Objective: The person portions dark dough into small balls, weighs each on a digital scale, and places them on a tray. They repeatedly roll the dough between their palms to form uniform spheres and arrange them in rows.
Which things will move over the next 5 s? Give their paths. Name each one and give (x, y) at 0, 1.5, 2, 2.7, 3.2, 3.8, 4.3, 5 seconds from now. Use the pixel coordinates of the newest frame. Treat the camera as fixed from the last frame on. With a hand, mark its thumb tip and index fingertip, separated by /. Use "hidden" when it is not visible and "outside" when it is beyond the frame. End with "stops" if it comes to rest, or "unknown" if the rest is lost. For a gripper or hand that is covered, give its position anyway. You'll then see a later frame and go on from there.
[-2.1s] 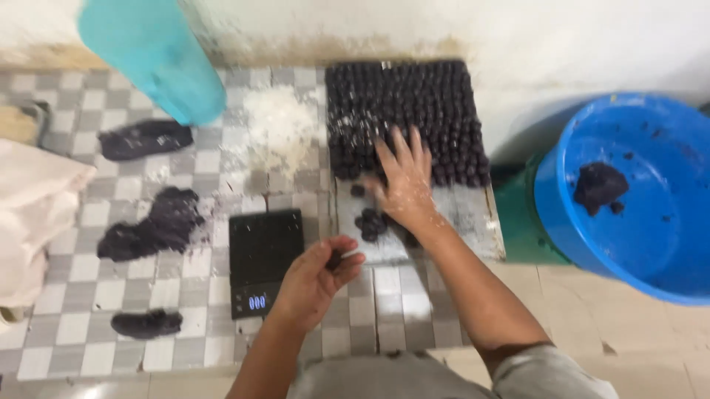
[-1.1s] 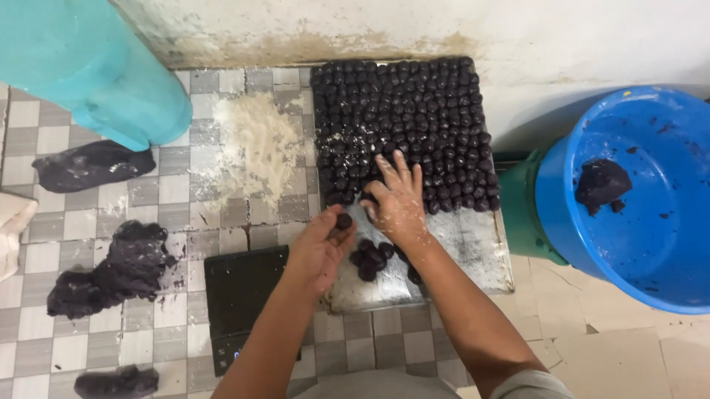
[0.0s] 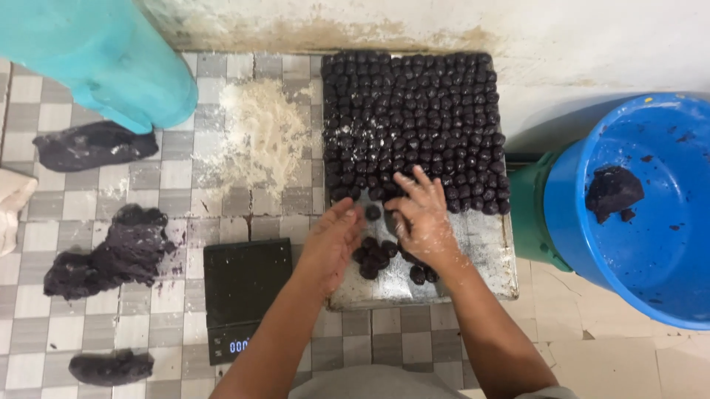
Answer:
dark dough ball: hidden hidden hidden hidden (342, 251) (348, 250) (338, 230) hidden
left hand: (354, 211)/(349, 199) (396, 294)/(396, 263) (388, 286)/(373, 259) (364, 306)/(410, 285) (341, 234)/(343, 221) (334, 216)/(345, 207) (328, 223)/(332, 213) (319, 240)/(317, 222)
right hand: (393, 213)/(389, 212) (408, 264)/(411, 239) (444, 259)/(436, 247) (351, 381)/(360, 280) (421, 242)/(434, 222) (350, 255)/(343, 220) (359, 199)/(372, 168) (362, 221)/(370, 163)

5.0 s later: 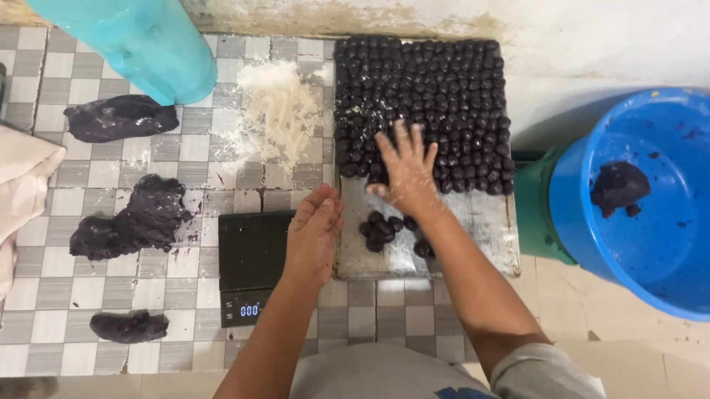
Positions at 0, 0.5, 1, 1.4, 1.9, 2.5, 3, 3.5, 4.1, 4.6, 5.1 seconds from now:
dark dough ball: hidden (445, 225) (397, 227) (342, 229) hidden hidden hidden hidden hidden hidden hidden
dark dough ball: hidden hidden hidden (422, 266) (420, 260) (418, 254) (336, 317) (342, 314) (341, 215) (351, 185) (349, 186)
left hand: (330, 202)/(328, 188) (364, 240)/(364, 223) (331, 242)/(395, 231) (279, 219)/(328, 202) (306, 189)/(317, 184) (316, 220)/(321, 204) (324, 245)/(361, 226) (313, 245)/(353, 260) (316, 205)/(330, 203) (329, 176)/(336, 181) (326, 184)/(328, 182)
right hand: (371, 193)/(379, 136) (440, 226)/(438, 213) (402, 222)/(398, 204) (435, 181)/(459, 143) (354, 196)/(351, 177) (412, 258)/(422, 222) (335, 279)/(348, 249) (312, 334)/(399, 215) (417, 241)/(431, 207) (421, 231)/(428, 203) (415, 244)/(423, 210)

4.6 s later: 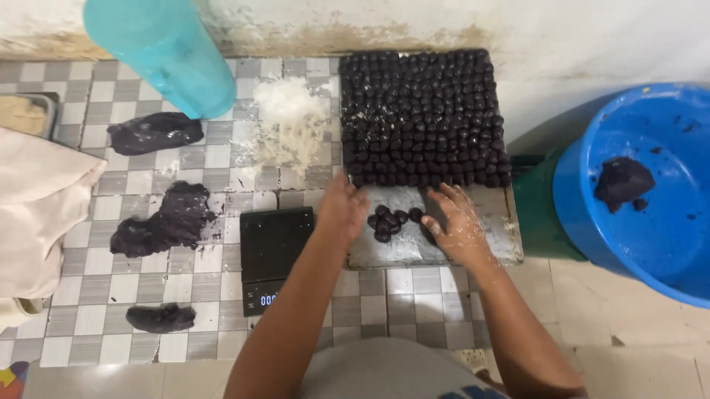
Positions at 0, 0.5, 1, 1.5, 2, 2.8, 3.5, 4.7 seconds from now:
dark dough ball: hidden hidden (434, 238) (380, 236) (316, 234) hidden hidden hidden
left hand: (337, 171)/(344, 178) (334, 180)/(337, 181) (351, 191)/(341, 187) (336, 229)/(373, 192) (302, 215)/(324, 208) (321, 171)/(322, 173) (320, 195)/(320, 182) (478, 234)/(496, 213)
right hand: (423, 220)/(429, 193) (418, 231)/(424, 201) (426, 245)/(439, 213) (321, 308)/(309, 249) (345, 190)/(355, 147) (350, 189)/(342, 174) (419, 190)/(422, 163) (445, 275)/(463, 204)

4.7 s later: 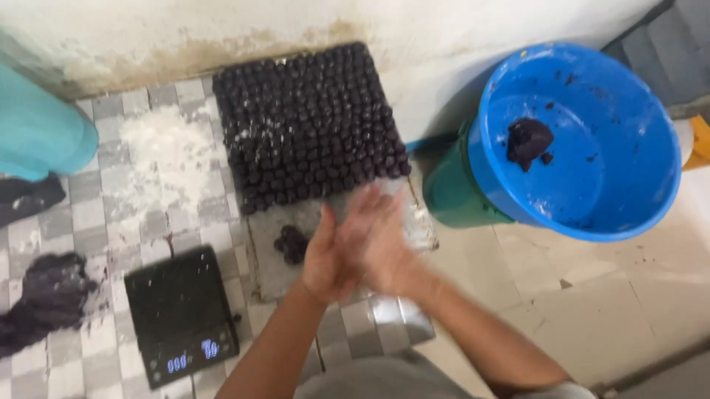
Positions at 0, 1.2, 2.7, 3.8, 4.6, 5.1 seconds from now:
left hand: (365, 243)/(378, 217) (391, 196)/(384, 173) (278, 233)/(329, 222) (357, 191)/(357, 186) (297, 274)/(290, 252) (301, 242)/(302, 222)
right hand: (336, 297)/(338, 217) (399, 200)/(407, 176) (303, 312)/(280, 264) (379, 199)/(379, 157) (312, 266)/(291, 243) (335, 251)/(325, 230)

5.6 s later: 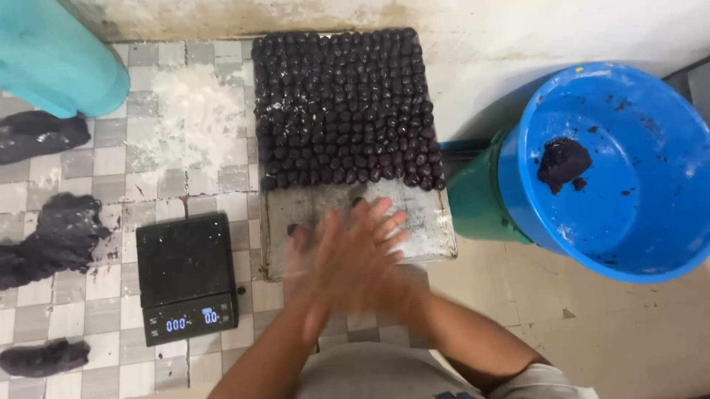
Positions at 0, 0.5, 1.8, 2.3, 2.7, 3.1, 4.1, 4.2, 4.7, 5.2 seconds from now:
dark dough ball: hidden hidden (308, 240) (321, 238) (339, 235) (342, 231) (351, 189) (359, 187) hidden hidden
left hand: (326, 206)/(383, 192) (327, 209)/(338, 200) (291, 254)/(288, 238) (276, 237)/(343, 218) (313, 231)/(339, 243) (326, 211)/(350, 209) (348, 201)/(343, 174) (340, 196)/(337, 168) (330, 199)/(323, 180) (273, 226)/(259, 203)
right hand: (331, 314)/(393, 212) (372, 201)/(374, 193) (307, 254)/(309, 233) (301, 288)/(294, 243) (340, 211)/(337, 168) (374, 187)/(405, 134) (364, 202)/(382, 138) (358, 211)/(371, 144) (346, 220)/(354, 149) (333, 202)/(349, 136)

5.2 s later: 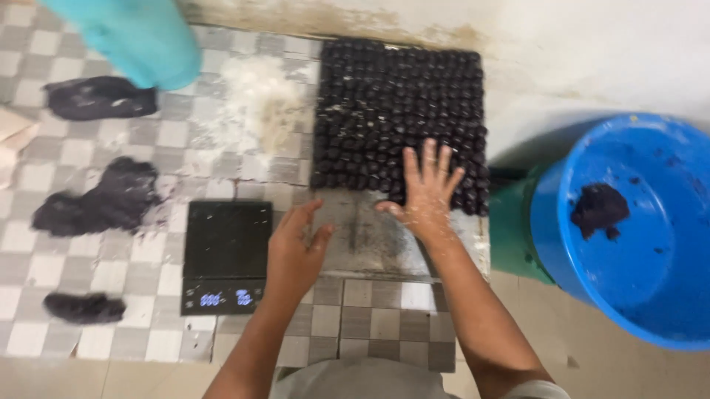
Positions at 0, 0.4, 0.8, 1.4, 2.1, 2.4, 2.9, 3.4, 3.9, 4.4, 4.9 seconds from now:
small dark dough log: (84, 308) (84, 308) (84, 308) (109, 273) (104, 268) (104, 268) (104, 268) (104, 268) (104, 268) (81, 258) (82, 282)
flattened dark dough lump: (102, 201) (102, 201) (102, 201) (102, 201) (108, 198) (114, 201) (124, 191) stops
left hand: (329, 226)/(319, 201) (179, 295)/(160, 271) outside outside (61, 244)/(43, 188) (33, 226)/(34, 203) outside outside outside outside outside
right hand: (379, 211)/(408, 150) (321, 239)/(363, 169) outside (7, 354)/(17, 298) (21, 201)/(37, 165) (25, 190)/(55, 157) outside (201, 152)/(218, 120) (171, 177)/(157, 170) outside outside/(6, 300)

